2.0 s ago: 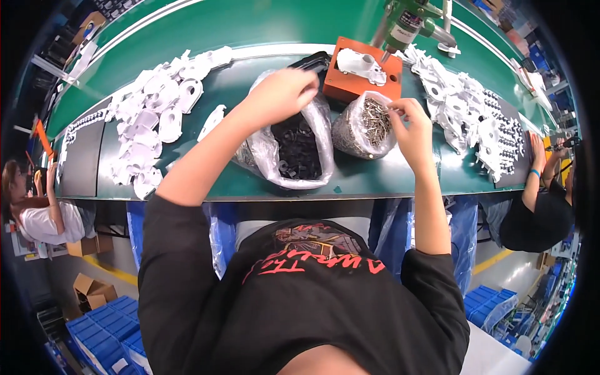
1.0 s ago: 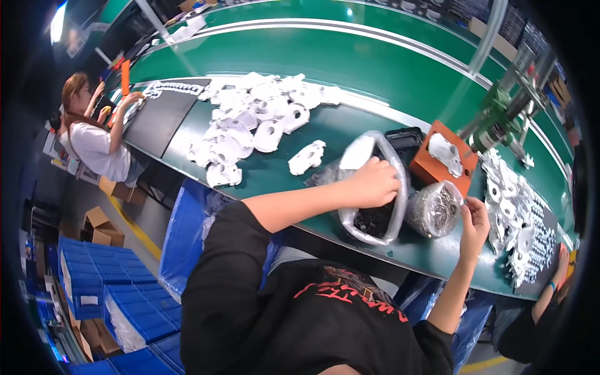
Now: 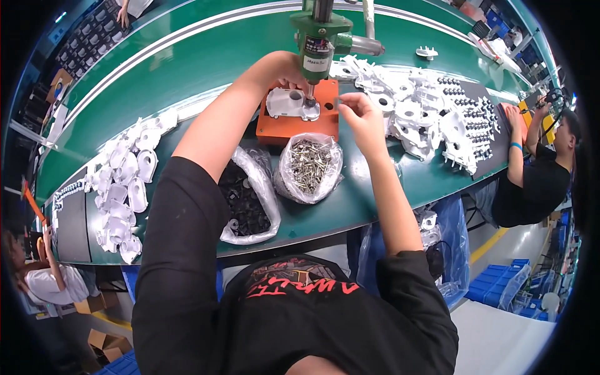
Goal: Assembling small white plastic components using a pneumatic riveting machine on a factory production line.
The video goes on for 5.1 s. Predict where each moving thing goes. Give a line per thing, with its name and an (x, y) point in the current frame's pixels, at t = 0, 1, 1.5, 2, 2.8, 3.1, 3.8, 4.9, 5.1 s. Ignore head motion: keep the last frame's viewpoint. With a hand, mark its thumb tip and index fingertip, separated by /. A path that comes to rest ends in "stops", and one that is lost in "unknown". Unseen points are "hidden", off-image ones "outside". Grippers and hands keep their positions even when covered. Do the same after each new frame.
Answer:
white plastic housing assembly: (292, 104) (292, 104) (292, 104) (292, 104) (257, 73) (174, 76) stops
white plastic housing half with socket: (167, 196) (167, 196) (167, 196) (167, 196) (167, 196) (167, 196) (172, 197) (240, 216) (244, 191)
white plastic cover with hole: hidden hidden hidden hidden hidden (412, 113) (412, 133) (258, 208) (264, 187)
metal press lever: (368, 19) (368, 19) (368, 19) (366, 55) (366, 12) stops
small metal rivet pin: (337, 97) (313, 99) hidden hidden hidden hidden hidden hidden hidden
left hand: (306, 95)/(300, 89) (298, 124)/(292, 113) (293, 123)/(295, 112) (289, 124)/(290, 112) (273, 74)/(258, 63) (200, 108)/(190, 95) (180, 204)/(168, 187) (236, 189)/(223, 154) (241, 202)/(217, 178)
right hand: (340, 106)/(341, 98) (323, 109)/(315, 101) outside (353, 142)/(329, 126) (402, 61)/(401, 46) (415, 122)/(411, 109) (442, 124)/(410, 126) (255, 186)/(240, 173) (270, 185)/(267, 149)

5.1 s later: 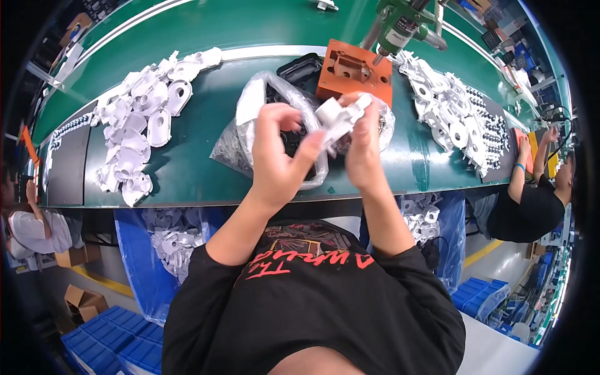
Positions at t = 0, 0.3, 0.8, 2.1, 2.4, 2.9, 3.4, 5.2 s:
white plastic housing half with socket: (336, 118) (347, 95) (366, 68) (359, 71) stops
white plastic cover with hole: (345, 124) (351, 102) (366, 74) hidden hidden hidden hidden hidden
small black plastic piece: hidden hidden hidden hidden hidden (334, 61) (362, 67) (368, 70)
small metal rivet pin: hidden hidden hidden hidden hidden (362, 99) (394, 91) (369, 69)
left hand: (317, 134)/(295, 105) (333, 114)/(327, 102) (352, 72)/(348, 68) (271, 176)/(271, 163) (271, 162)/(269, 153) (328, 80)/(321, 75) (353, 60)/(352, 57) (363, 72)/(360, 65)
right hand: (365, 117)/(344, 93) (397, 99)/(384, 82) (374, 120)/(374, 113) (385, 99)/(388, 97) (370, 106)/(374, 104) (366, 103)/(368, 100) (397, 95)/(394, 91) (372, 67)/(371, 64)

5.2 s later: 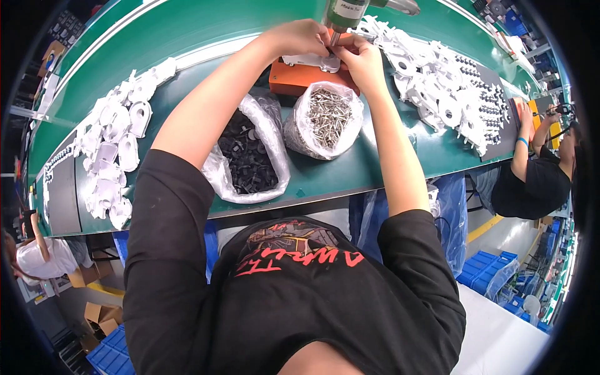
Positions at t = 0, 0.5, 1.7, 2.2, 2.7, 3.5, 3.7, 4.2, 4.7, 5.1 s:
white plastic housing half with socket: (311, 61) (311, 61) (311, 61) (319, 51) (244, 2) (157, 19) stops
white plastic housing half with socket: hidden hidden hidden hidden hidden (134, 114) (126, 110) (209, 105) (246, 114) (252, 96)
white plastic cover with hole: hidden hidden hidden hidden hidden (440, 85) (436, 87) (299, 99) (266, 114) (271, 97)
left hand: (326, 54)/(323, 46) (328, 56)/(329, 43) (320, 73)/(319, 69) (322, 53)/(318, 33) (269, 11)/outside (144, 112)/(141, 97) (137, 111)/(135, 94) (202, 106)/(191, 75) (231, 110)/(232, 82) (244, 117)/(219, 91)
right hand: (335, 47)/(335, 43) (345, 54)/(336, 51) unknown

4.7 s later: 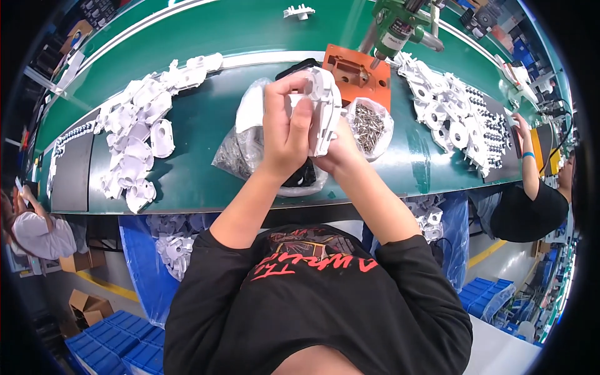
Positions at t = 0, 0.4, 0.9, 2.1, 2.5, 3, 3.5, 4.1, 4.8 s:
white plastic housing half with socket: (314, 109) (321, 95) (339, 62) (358, 73) (351, 74) stops
white plastic cover with hole: (327, 112) (333, 100) (349, 74) hidden hidden hidden hidden hidden hidden
small black plastic piece: hidden hidden hidden hidden hidden hidden hidden (337, 57) (362, 73)
small metal rivet pin: hidden hidden hidden hidden hidden hidden hidden (357, 112) (387, 88)
left hand: (306, 101)/(306, 80) (316, 109)/(295, 85) (337, 82)/(331, 71) (347, 79)/(351, 75) (320, 85)/(323, 76) (288, 144)/(287, 135) (297, 147)/(299, 137) (333, 55)/(331, 51) (357, 65)/(355, 61)
right hand: (304, 105)/(296, 92) (329, 83)/(320, 77) (383, 82)/(384, 68) (360, 120)/(363, 116) (364, 121)/(366, 117) (365, 121)/(365, 116) (364, 120)/(364, 115) (365, 119)/(361, 111) (394, 98)/(388, 89)

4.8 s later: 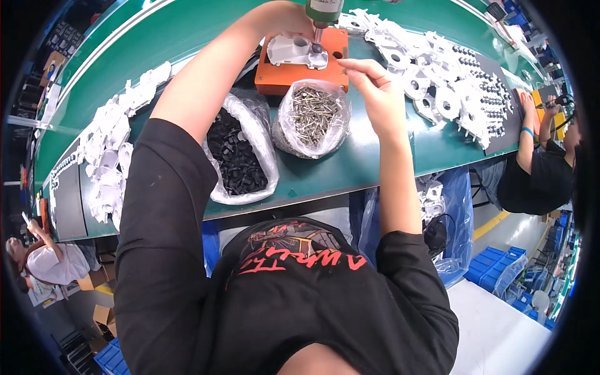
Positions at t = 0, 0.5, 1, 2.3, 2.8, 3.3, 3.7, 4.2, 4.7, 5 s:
white plastic housing half with socket: (297, 52) (297, 52) (297, 52) (297, 52) (297, 52) (293, 50) (255, 20) (119, 38) stops
metal press lever: hidden hidden outside hidden (374, 40) outside outside stops
small metal rivet pin: (337, 61) (331, 44) (322, 45) hidden hidden hidden hidden hidden hidden hidden
left hand: (310, 39)/(308, 36) (303, 41)/(300, 32) (300, 71)/(292, 53) (301, 65)/(299, 66) (295, 68)/(294, 65) (308, 51)/(305, 33) (294, 28)/(284, 20) (213, 41)/(202, 23) (143, 100)/(140, 93) (140, 98)/(144, 90)
right hand: (348, 71)/(340, 62) (331, 46)/(334, 42) (323, 46)/(325, 43) unknown

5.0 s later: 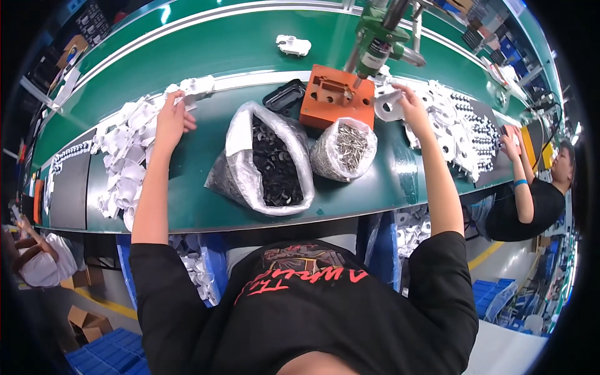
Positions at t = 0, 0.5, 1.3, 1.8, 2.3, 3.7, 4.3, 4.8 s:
white plastic housing half with socket: (178, 99) (252, 89) (258, 67) (332, 120) (316, 127) (333, 94) stops
white plastic cover with hole: (389, 105) (403, 110) (396, 136) (347, 127) (325, 142) hidden hidden hidden
left hand: (182, 104)/(186, 97) (231, 94)/(224, 95) (258, 71)/(253, 64) (332, 147)/(333, 121) (316, 131)/(311, 105) (319, 101)/(322, 95) (333, 101)/(331, 97) (328, 103)/(335, 98)
right hand: (397, 98)/(392, 87) (423, 115)/(412, 103) (423, 136)/(385, 109) (345, 151)/(354, 103) (356, 159)/(367, 100) (418, 135)/(422, 125) (363, 144)/(361, 135) (353, 137)/(353, 129)

